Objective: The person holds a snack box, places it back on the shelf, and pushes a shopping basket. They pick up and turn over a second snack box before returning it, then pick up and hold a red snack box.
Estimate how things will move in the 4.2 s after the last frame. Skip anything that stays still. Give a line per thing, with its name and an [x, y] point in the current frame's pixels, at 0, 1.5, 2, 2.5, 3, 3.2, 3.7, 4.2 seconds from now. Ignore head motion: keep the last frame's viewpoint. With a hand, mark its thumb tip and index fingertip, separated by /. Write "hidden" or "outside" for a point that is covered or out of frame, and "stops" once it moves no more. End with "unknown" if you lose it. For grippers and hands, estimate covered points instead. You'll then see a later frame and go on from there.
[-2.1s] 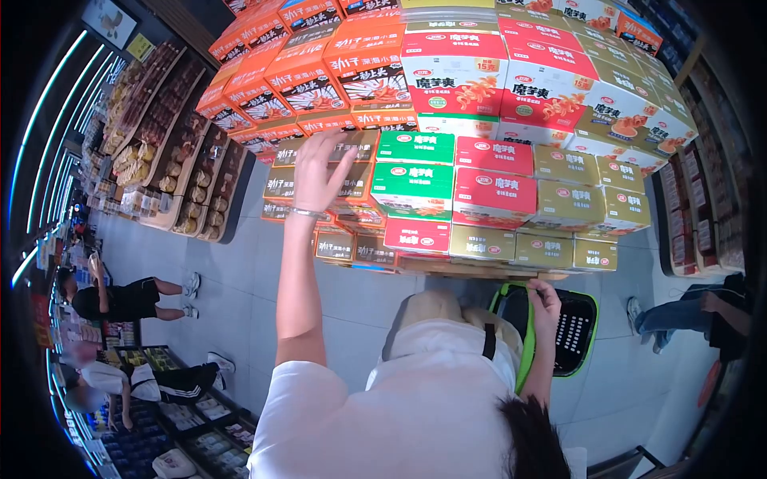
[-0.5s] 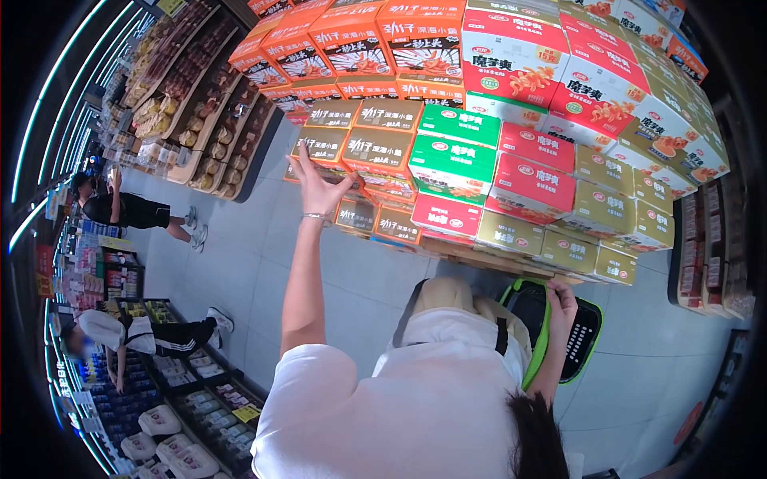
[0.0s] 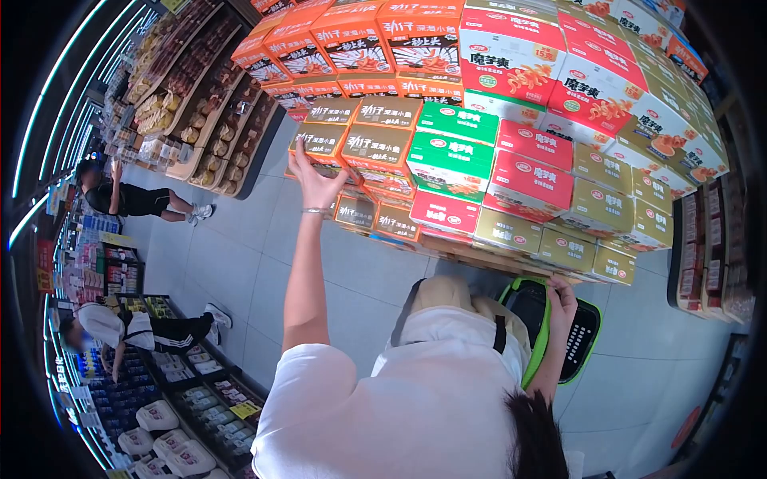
orange and brown snack box twin pack: [322, 133] [524, 269] [517, 281] stops
left hand: [349, 170]/[298, 141] [451, 276]/[453, 216] [468, 272]/[472, 229] [471, 266]/[475, 226] stops

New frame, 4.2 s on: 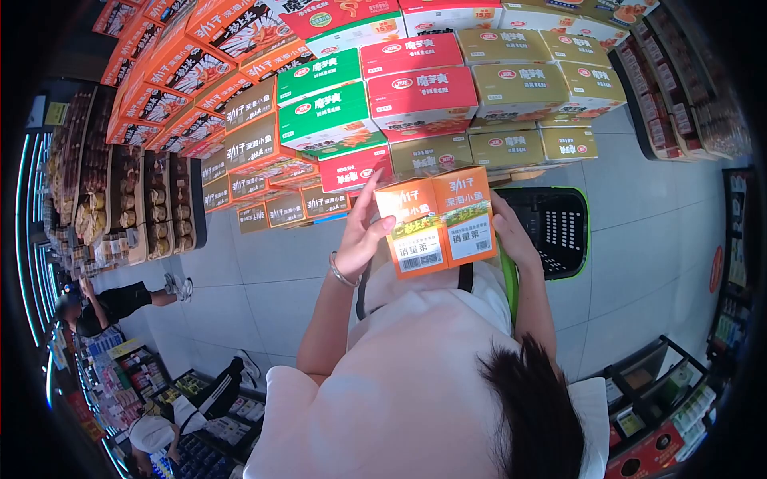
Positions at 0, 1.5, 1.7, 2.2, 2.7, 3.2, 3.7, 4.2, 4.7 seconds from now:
orange and brown snack box twin pack: [437, 222] [438, 221] [438, 221] [438, 220] [439, 221] [441, 220] [451, 218] [487, 219] [497, 223]

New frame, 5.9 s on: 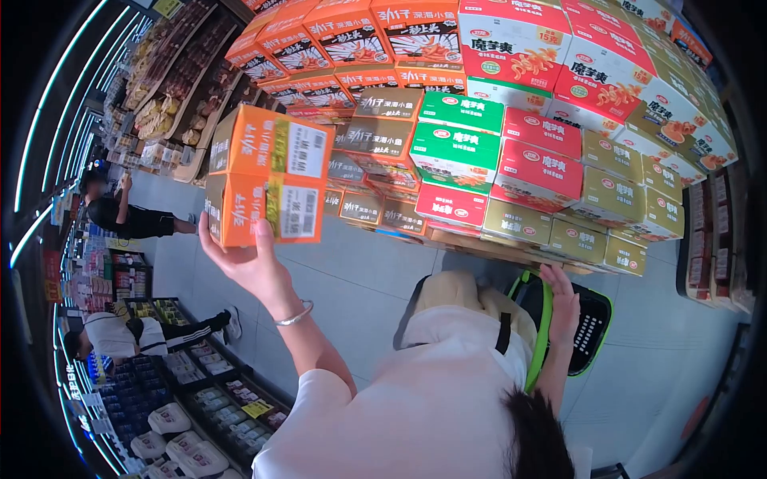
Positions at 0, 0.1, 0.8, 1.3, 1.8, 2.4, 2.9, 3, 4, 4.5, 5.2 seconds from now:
orange and brown snack box twin pack: [268, 176] [261, 171] [316, 125] [322, 125] stops
black shopping basket with green handle: [572, 327] [572, 327] [572, 327] [572, 327] [572, 327] [572, 327] [572, 327] [572, 327] [596, 331] [586, 335] [560, 340]
left hand: [269, 217]/[212, 211] [260, 196]/[220, 203] [332, 152]/[289, 139] [349, 156]/[302, 139] [348, 164]/[300, 138] [350, 166]/[306, 139] [346, 168]/[301, 143] [359, 177]/[316, 152] [563, 361]/[567, 345] [524, 364]/[549, 345] [442, 316]/[447, 316]
right hand: [579, 295]/[553, 266] [575, 294]/[552, 266] [573, 293]/[556, 267] [579, 288]/[561, 266] [582, 288]/[564, 265] [579, 289]/[563, 266] [579, 287]/[566, 267] [579, 288]/[577, 270] [554, 370]/[542, 366] [499, 377]/[502, 381] [424, 356]/[425, 362]

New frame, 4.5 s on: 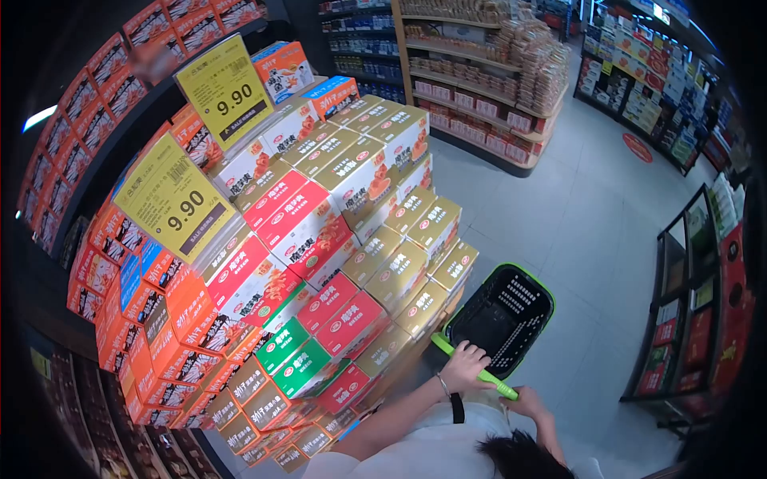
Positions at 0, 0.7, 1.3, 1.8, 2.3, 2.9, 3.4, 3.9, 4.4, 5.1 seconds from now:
black shopping basket with green handle: [500, 321] [495, 344] [486, 393] [438, 443] [396, 455] [370, 450] [375, 452] [377, 453] [372, 454] [370, 459]
left hand: [491, 386]/[487, 360] [428, 430]/[430, 426] [406, 477]/[410, 474] outside outside outside/[356, 478] [330, 434]/[327, 420] [333, 412]/[329, 398] stops
right hand: [501, 402]/[507, 399] [457, 452]/[464, 452] outside outside outside outside outside/[359, 478] stops

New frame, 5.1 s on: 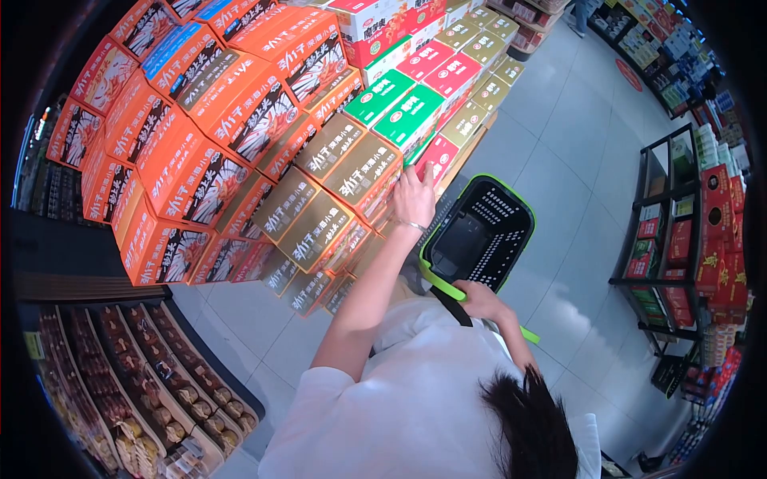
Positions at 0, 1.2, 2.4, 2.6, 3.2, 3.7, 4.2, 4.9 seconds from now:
black shopping basket with green handle: [479, 236] [506, 234] [506, 234] [506, 234] [506, 234] [498, 243] [508, 246] [522, 256]
red and white konjac snack box: [437, 158] [463, 242] [462, 249] [467, 249] [466, 237] [450, 156] [440, 158] [431, 167]
left hand: [428, 188]/[427, 164] [443, 218]/[434, 202] [436, 228]/[436, 222] [433, 222]/[432, 212] [460, 249]/[468, 210] [453, 184]/[449, 152] [442, 180]/[440, 149] [440, 201]/[445, 180]
right hand: [454, 303]/[454, 289] [494, 252]/[479, 250] [494, 259]/[481, 260] [499, 260]/[485, 257] [490, 260]/[494, 244] [500, 308]/[505, 309] [484, 323]/[500, 326] [503, 351]/[514, 352]

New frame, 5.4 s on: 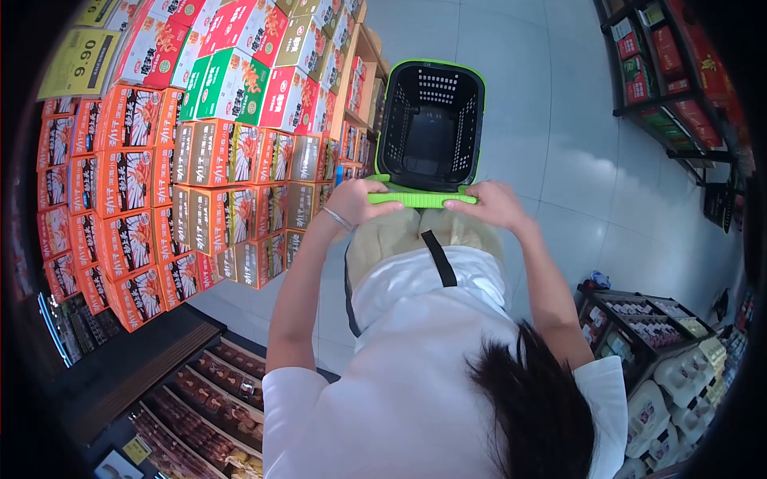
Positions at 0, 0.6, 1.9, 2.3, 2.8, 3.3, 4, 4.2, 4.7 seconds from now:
black shopping basket with green handle: [430, 126] [466, 110] [457, 31] [427, 7] [401, 7] [395, 33] [398, 44] stops
red and white konjac snack box: [290, 101] [290, 101] [290, 101] [290, 101] [290, 101] [290, 101] [291, 90] [291, 92] [298, 71]
left hand: [397, 206]/[384, 194] [398, 227]/[400, 221] [387, 157]/[394, 151] [379, 106]/[387, 102] [392, 80]/[388, 72] [386, 83]/[374, 75] [294, 93]/[269, 79] [292, 95]/[273, 76] [292, 63]/[267, 47]
right hand: [449, 207]/[472, 207] [455, 233]/[478, 234] [435, 163]/[457, 173] [421, 105]/[451, 119] [431, 77]/[458, 98] [407, 54]/[426, 75] [393, 80]/[403, 86] [393, 80]/[404, 85] [392, 73]/[398, 82]

